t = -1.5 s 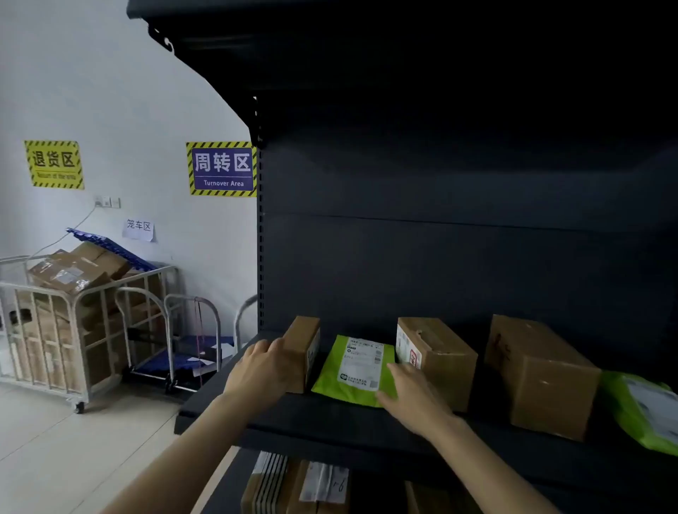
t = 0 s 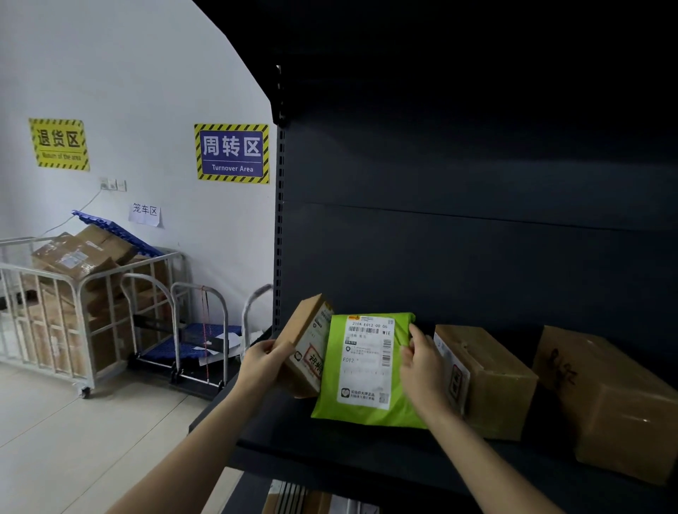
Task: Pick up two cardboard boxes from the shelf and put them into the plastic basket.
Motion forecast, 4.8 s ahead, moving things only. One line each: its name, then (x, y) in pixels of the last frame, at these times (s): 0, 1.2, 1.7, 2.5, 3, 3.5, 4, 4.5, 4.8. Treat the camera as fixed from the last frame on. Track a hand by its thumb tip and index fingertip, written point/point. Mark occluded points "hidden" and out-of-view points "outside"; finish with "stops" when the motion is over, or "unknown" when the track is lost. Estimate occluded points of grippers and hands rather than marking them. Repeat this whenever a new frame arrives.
slim cardboard box with red-marked label: (306, 347) (278, 346) (299, 327) (387, 343) (401, 343) (407, 348) (353, 374) (122, 464) outside
flat green mailer bag: (367, 369) (366, 382) (364, 412) stops
wider cardboard box with red-marked label: (484, 379) (484, 379) (484, 379) (477, 361) (483, 355) (496, 365) (447, 385) (249, 441) outside
left hand: (292, 348)/(288, 348) (266, 378)/(270, 368) (283, 360)/(293, 349) (368, 373)/(372, 364) (387, 373)/(376, 332) (389, 375)/(380, 334) (336, 411)/(323, 364) outside/(73, 463) outside
right hand: (405, 343)/(412, 319) (404, 355)/(408, 335) (394, 342)/(402, 323) (506, 359)/(508, 348) (515, 388)/(507, 360) (521, 410)/(530, 368) (467, 422)/(482, 376) (279, 471)/(298, 403) outside/(77, 478)

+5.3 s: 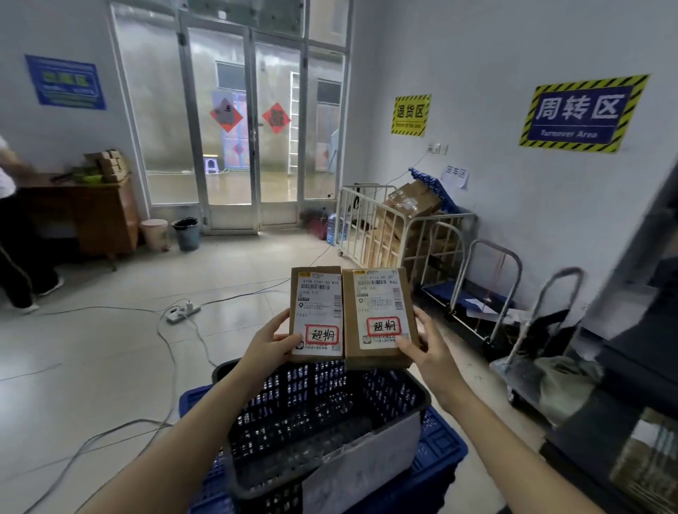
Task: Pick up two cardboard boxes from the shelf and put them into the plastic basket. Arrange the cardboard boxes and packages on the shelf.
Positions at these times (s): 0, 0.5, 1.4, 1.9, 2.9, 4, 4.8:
slim cardboard box with red-marked label: (317, 314) (266, 343) (267, 417) (251, 441) hidden (270, 431) hidden
wider cardboard box with red-marked label: (378, 317) (316, 337) (300, 401) (285, 419) (285, 416) (285, 416) hidden
left hand: (302, 336)/(296, 308) (256, 368)/(247, 347) (267, 431)/(262, 422) (252, 451)/(239, 449) (273, 397)/(260, 378) (418, 400)/(414, 370) outside
right hand: (395, 336)/(403, 307) (332, 346)/(337, 329) (312, 406)/(313, 393) (299, 425)/(299, 412) (303, 389)/(308, 371) (492, 415)/(506, 401) unknown

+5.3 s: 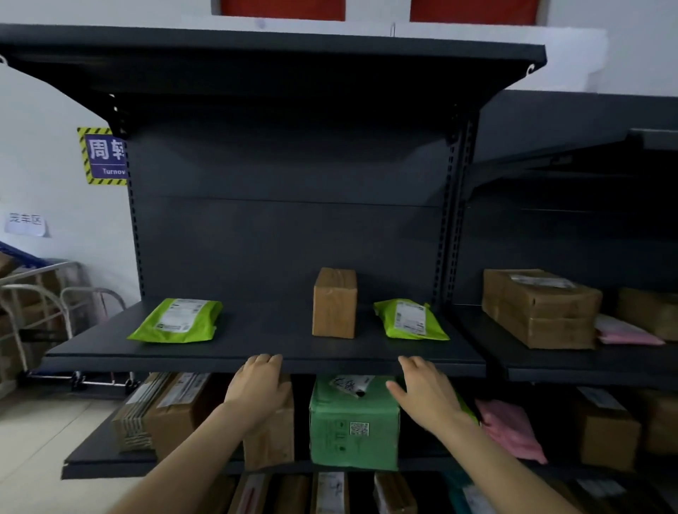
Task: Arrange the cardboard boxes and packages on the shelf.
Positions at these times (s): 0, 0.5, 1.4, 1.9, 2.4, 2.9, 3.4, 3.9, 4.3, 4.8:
long cardboard box with handwriting: (335, 303) (335, 303) (357, 298) (342, 299) (357, 293) (364, 293) (363, 294) (307, 302) (303, 298) (312, 297)
left hand: (289, 375)/(281, 346) (309, 315)/(295, 298) (337, 294)/(333, 303) (329, 298)/(318, 286) (356, 296)/(351, 275) (349, 292)/(362, 268) (361, 288)/(343, 286) (304, 283)/(287, 283) (329, 280)/(316, 261) (408, 323)/(389, 327)
right hand: (386, 377)/(399, 351) (368, 323)/(380, 306) (377, 309)/(384, 293) (354, 316)/(361, 307) (417, 309)/(424, 303) (426, 322)/(431, 325) (385, 294)/(387, 281) (324, 309)/(324, 294) (365, 304)/(367, 289) (459, 318)/(462, 307)

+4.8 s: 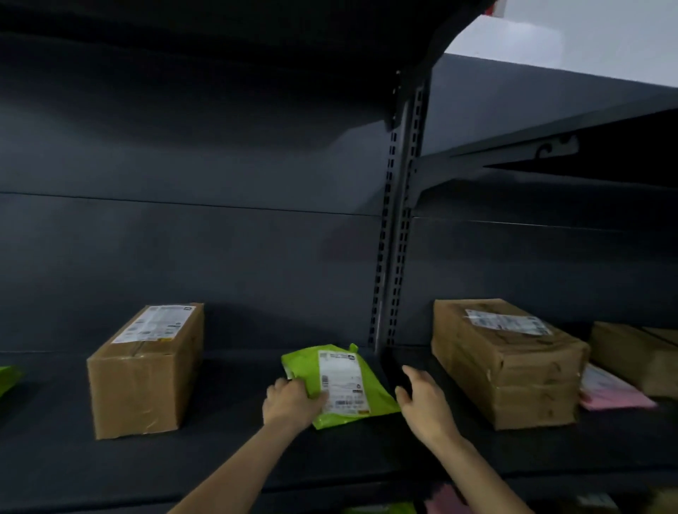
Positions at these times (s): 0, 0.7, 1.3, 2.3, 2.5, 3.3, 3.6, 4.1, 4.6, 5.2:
small green mailer bag: (337, 385) (408, 355) (351, 357) (266, 388) stops
large taped cardboard box: (506, 360) (516, 362) (456, 371) (389, 366) (389, 365) (363, 356) stops
pink mailer bag with white label: (612, 389) (612, 389) (612, 389) (612, 389) (612, 389) (612, 389) (612, 389) (612, 389) (582, 380) (580, 358)
small cardboard box with creased red-marked label: (634, 358) (634, 358) (634, 358) (634, 358) (634, 358) (634, 358) (634, 358) (634, 358) (634, 358) (620, 352)
left hand: (324, 390)/(300, 392) (373, 360)/(369, 368) (315, 364)/(311, 373) (237, 388)/(219, 368) (283, 380)/(264, 348) (520, 426)/(493, 370) (602, 445)/(563, 390) (627, 412)/(589, 378) (575, 372)/(538, 369) (551, 365)/(569, 372)
right hand: (398, 384)/(403, 361) (545, 339)/(579, 330) (492, 343)/(506, 351) (438, 337)/(439, 345) (441, 359)/(451, 350) (606, 445)/(616, 404) outside outside outside (663, 354)/(657, 336)

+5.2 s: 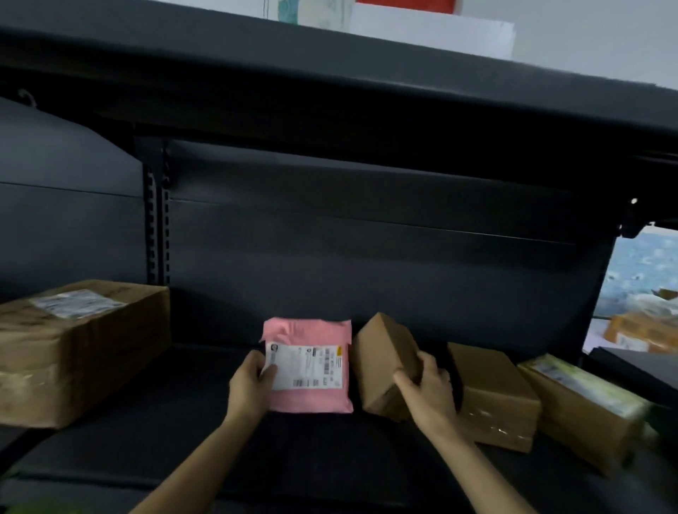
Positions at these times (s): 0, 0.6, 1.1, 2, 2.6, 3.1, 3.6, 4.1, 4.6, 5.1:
pink mailer bag with white label: (307, 366) (234, 374) (222, 387) stops
small cardboard box with creased red-marked label: (386, 366) (350, 359) (351, 350) (380, 369) (378, 367) (373, 365) (366, 358) (362, 361) (347, 365) (346, 365)
brown cardboard box with white label: (494, 395) (494, 395) (494, 395) (479, 393) (453, 388) (453, 390) (432, 358) (442, 364) (442, 393) (437, 391)
left hand: (269, 369)/(265, 377) (199, 361)/(199, 369) (316, 364)/(313, 361) (381, 378)/(362, 353) (381, 373)/(359, 354) (376, 371)/(355, 355) (368, 369)/(351, 352) (366, 371)/(344, 350) (347, 372)/(330, 356) (346, 372)/(326, 355)
right hand: (395, 369)/(417, 349) (362, 362)/(378, 347) (381, 353)/(375, 348) (468, 367)/(496, 352) (475, 366)/(474, 379) (435, 363)/(471, 353) (472, 372)/(462, 366) (481, 383)/(468, 380) (474, 375)/(475, 385) (421, 378)/(456, 366)

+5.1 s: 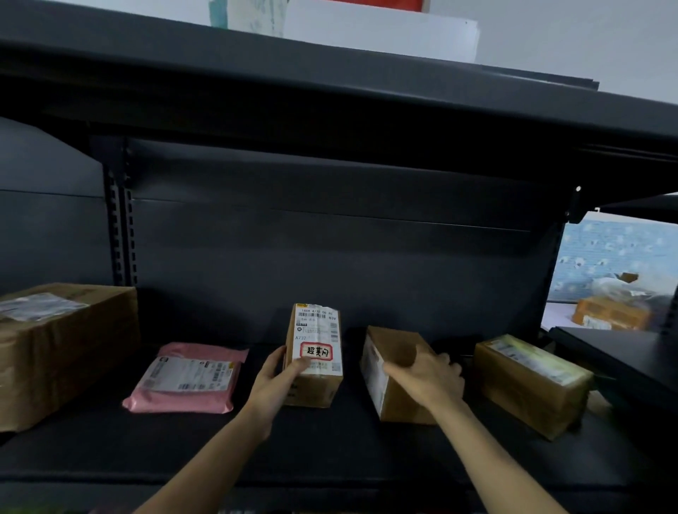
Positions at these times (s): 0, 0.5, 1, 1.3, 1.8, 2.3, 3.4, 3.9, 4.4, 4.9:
small cardboard box with creased red-marked label: (314, 354) (298, 339) (214, 330) (200, 308) (348, 313) (411, 364) (393, 381) (385, 466) outside outside
brown cardboard box with white label: (400, 374) (358, 348) (285, 363) (274, 367) stops
cardboard box with yellowish tape: (532, 384) (532, 384) (532, 384) (532, 384) (532, 384) (528, 384) (473, 377) stops
left hand: (310, 360)/(293, 345) (295, 354)/(285, 335) (207, 339)/(194, 328) (190, 318)/(186, 304) (343, 325)/(330, 304) (410, 369)/(388, 352) (393, 392)/(367, 371) (375, 493)/(353, 451) outside outside
right hand: (382, 361)/(418, 349) (377, 358)/(372, 349) (304, 344)/(302, 361) (302, 334)/(302, 352) (405, 373)/(417, 343) (530, 381)/(547, 348) (466, 410)/(486, 375) outside/(520, 487) outside outside

